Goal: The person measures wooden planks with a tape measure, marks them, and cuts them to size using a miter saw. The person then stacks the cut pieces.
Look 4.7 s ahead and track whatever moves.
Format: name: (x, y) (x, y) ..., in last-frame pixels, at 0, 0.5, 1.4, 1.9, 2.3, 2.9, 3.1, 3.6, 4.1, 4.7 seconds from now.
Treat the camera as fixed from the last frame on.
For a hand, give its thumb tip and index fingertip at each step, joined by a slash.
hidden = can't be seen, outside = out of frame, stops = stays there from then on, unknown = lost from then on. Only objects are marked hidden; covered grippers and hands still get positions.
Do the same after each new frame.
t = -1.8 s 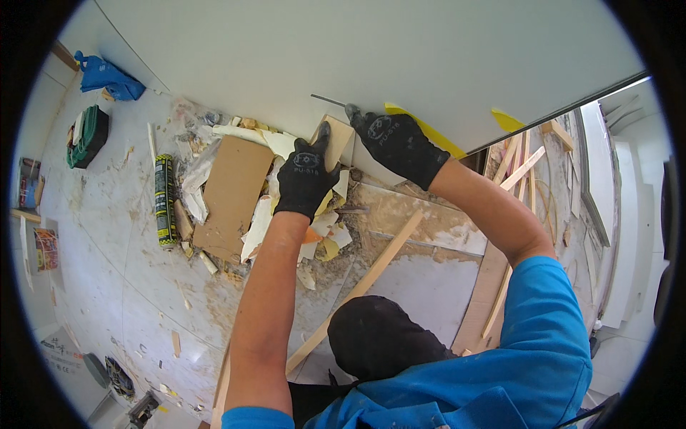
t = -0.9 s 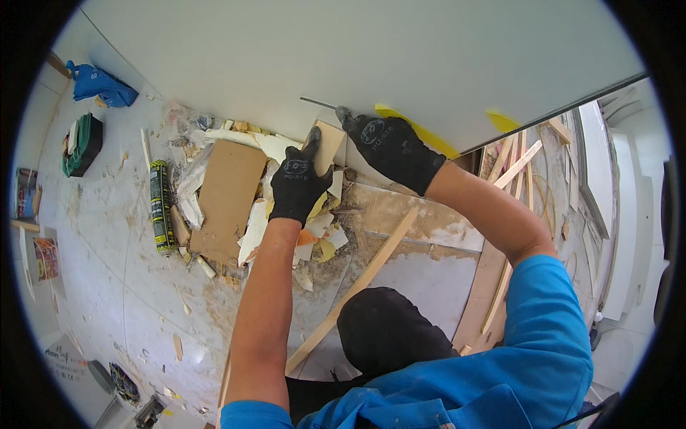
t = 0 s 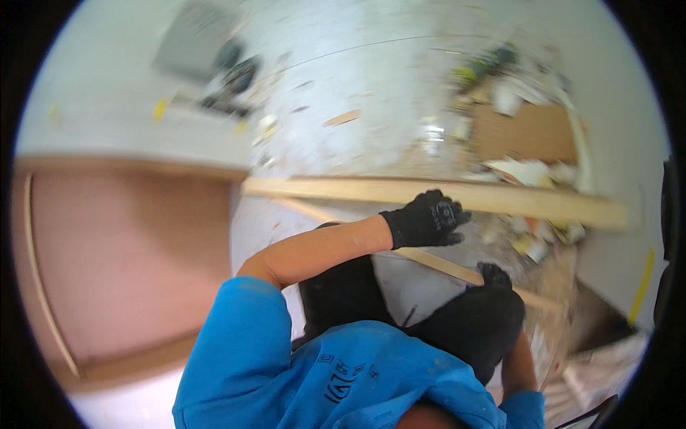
long thin wooden strip: (418, 256) (383, 260) outside outside outside (407, 422) (425, 403) (432, 370) (457, 378) (488, 384)
short wooden plank: hidden hidden hidden outside outside outside outside outside outside (347, 424)
left hand: (456, 241)/(465, 217) (349, 296)/(355, 281) (315, 374)/(327, 358) (282, 406)/(304, 383) outside unknown
right hand: (476, 288)/(486, 264) (481, 309)/(484, 295) unknown

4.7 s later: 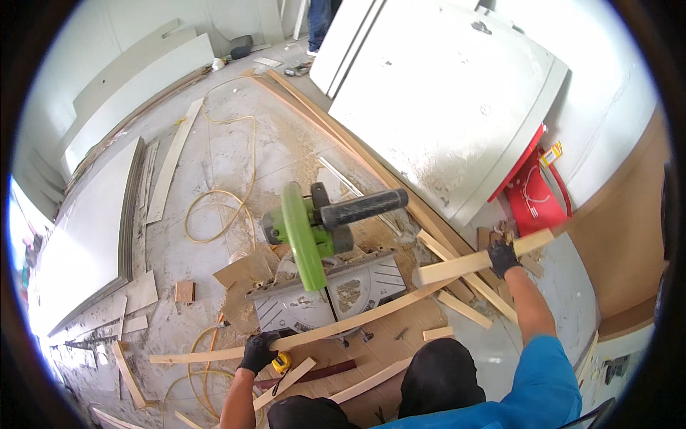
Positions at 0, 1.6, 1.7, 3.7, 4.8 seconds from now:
long thin wooden strip: (316, 335) (243, 358) stops
short wooden plank: (486, 258) (479, 304) (479, 304) hidden hidden
green miter saw: (316, 252) (326, 262) (323, 263) (301, 296) (301, 296)
left hand: (280, 352)/(282, 337) (283, 290)/(279, 276) (283, 290)/(280, 278) outside outside
right hand: (491, 266)/(488, 246) (384, 210)/(372, 181) (381, 206)/(370, 180) (355, 248)/(341, 222) (295, 376)/(281, 365)

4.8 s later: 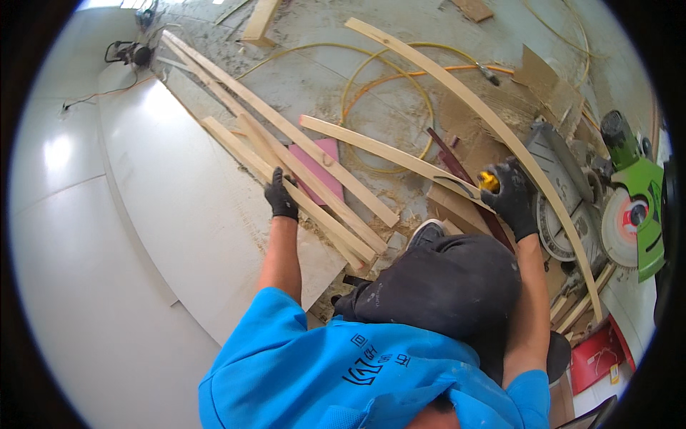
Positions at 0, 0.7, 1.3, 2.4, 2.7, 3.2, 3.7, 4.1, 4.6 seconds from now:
yellow tape measure: (490, 181) (482, 199) (469, 193) (515, 202) (515, 177) (502, 251) (489, 230) (487, 229) (475, 230)
red-tipped wooden strip: (394, 156) (385, 131) (382, 114) (423, 146) (408, 157) (395, 139) (391, 135) (387, 140) (380, 150)
medium wooden strip: (289, 190) (323, 153) (378, 133) (414, 153) (403, 159) (390, 145) (393, 137) (394, 137) (400, 148)
left hand: (276, 167)/(279, 171) (293, 139)/(310, 134) (370, 119)/(391, 116) (389, 121)/(399, 117) (389, 122)/(394, 124) (388, 119)/(387, 123) (364, 108)/(351, 121) (303, 75)/(275, 70) (299, 84)/(291, 80)
right hand: (485, 193)/(490, 170) (473, 210)/(477, 187) (461, 212)/(463, 186) (509, 171)/(514, 166) (515, 147)/(520, 144) (485, 235)/(506, 211) (482, 206)/(492, 207) (483, 206)/(492, 211) (484, 208)/(485, 214)

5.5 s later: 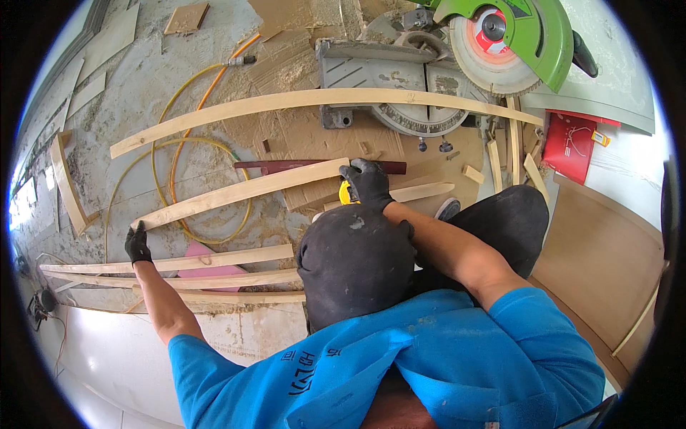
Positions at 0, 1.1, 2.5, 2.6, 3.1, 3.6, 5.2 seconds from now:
long thin wooden strip: (327, 97) (327, 97) (327, 97) (327, 97) (373, 93) (391, 89) (368, 72)
yellow tape measure: (347, 192) (376, 187) (382, 163) (394, 183) (419, 181) stops
red-tipped wooden strip: (238, 192) (250, 175) (241, 115) (249, 114) (257, 105) (274, 92) (290, 73)
left hand: (140, 221)/(136, 219) (135, 212)/(131, 207) (117, 153)/(111, 148) (116, 146)/(120, 141) (112, 145)/(116, 142) (126, 127)/(127, 125) (149, 103)/(147, 103)
right hand: (344, 169)/(351, 171) (376, 155)/(380, 159) (375, 133)/(384, 133) (385, 151)/(395, 149) (379, 100)/(383, 97) (403, 89)/(406, 93) (425, 82)/(426, 82)

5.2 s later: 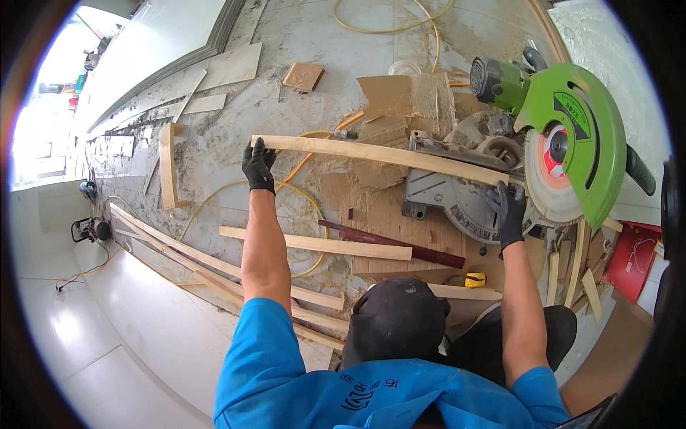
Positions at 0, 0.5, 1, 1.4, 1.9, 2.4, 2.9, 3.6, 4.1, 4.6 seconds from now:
long thin wooden strip: (450, 169) (470, 172) (495, 182) (492, 178) (477, 174) (477, 168) (445, 160) (461, 162) (471, 164) (478, 167)
green miter saw: (531, 150) (531, 150) (531, 150) (531, 150) (531, 150) (531, 150) (531, 150) (531, 150) (531, 150) (522, 170)
red-tipped wooden strip: (384, 154) (389, 153) (391, 158) (377, 151) (374, 146) (384, 146) (376, 145) (386, 143) stops
left hand: (260, 139)/(258, 137) (252, 136)/(252, 134) (243, 139)/(245, 136) (243, 134)/(246, 132) (248, 123)/(250, 122) (250, 129)/(252, 127) (254, 126)/(245, 122) (387, 165)/(392, 126) (385, 153)/(385, 140) (391, 155)/(388, 141)
right hand: (501, 184)/(504, 184) (498, 182)/(494, 183) (488, 186)/(488, 191) (537, 207)/(549, 212) (532, 215)/(545, 217) (478, 174)/(473, 182) (487, 174)/(476, 181) (481, 171)/(471, 178) (580, 207)/(598, 170) (576, 229)/(588, 200)

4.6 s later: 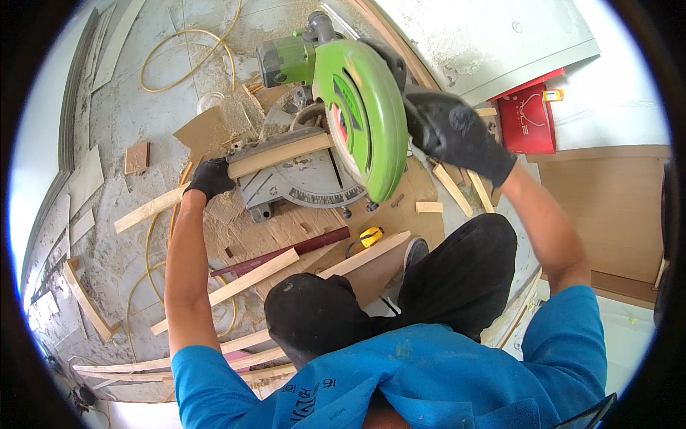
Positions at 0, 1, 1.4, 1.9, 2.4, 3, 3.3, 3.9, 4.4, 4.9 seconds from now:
long thin wooden strip: (305, 146) (306, 146) (411, 123) (411, 123) (401, 121) (342, 189) (329, 191) (302, 199) (313, 194) (303, 175)
green miter saw: (338, 123) (335, 135) (330, 130) (335, 108) (345, 106) stops
red-tipped wooden strip: (223, 173) (220, 173) (214, 180) (195, 265) (207, 282) (282, 241) (268, 231) (295, 196) (307, 193) (296, 175)
sawn wooden strip piece: hidden hidden (215, 185) (200, 269) (214, 274) stops
left hand: (232, 184)/(224, 173) (228, 183)/(223, 172) (223, 190)/(221, 171) (195, 272)/(192, 258) (203, 288)/(197, 267) (291, 253)/(287, 224) (312, 234)/(310, 200) (180, 206)/(167, 203) (175, 210)/(171, 205) (150, 218)/(149, 215)
right hand: (420, 137)/(413, 105) (408, 175)/(410, 162) (408, 162)/(402, 141) (450, 59)/(450, 27) (416, 127)/(413, 112) (387, 222)/(375, 196) (387, 216)/(378, 196) (409, 202)/(403, 185) (421, 182)/(431, 162) (428, 154)/(421, 152)

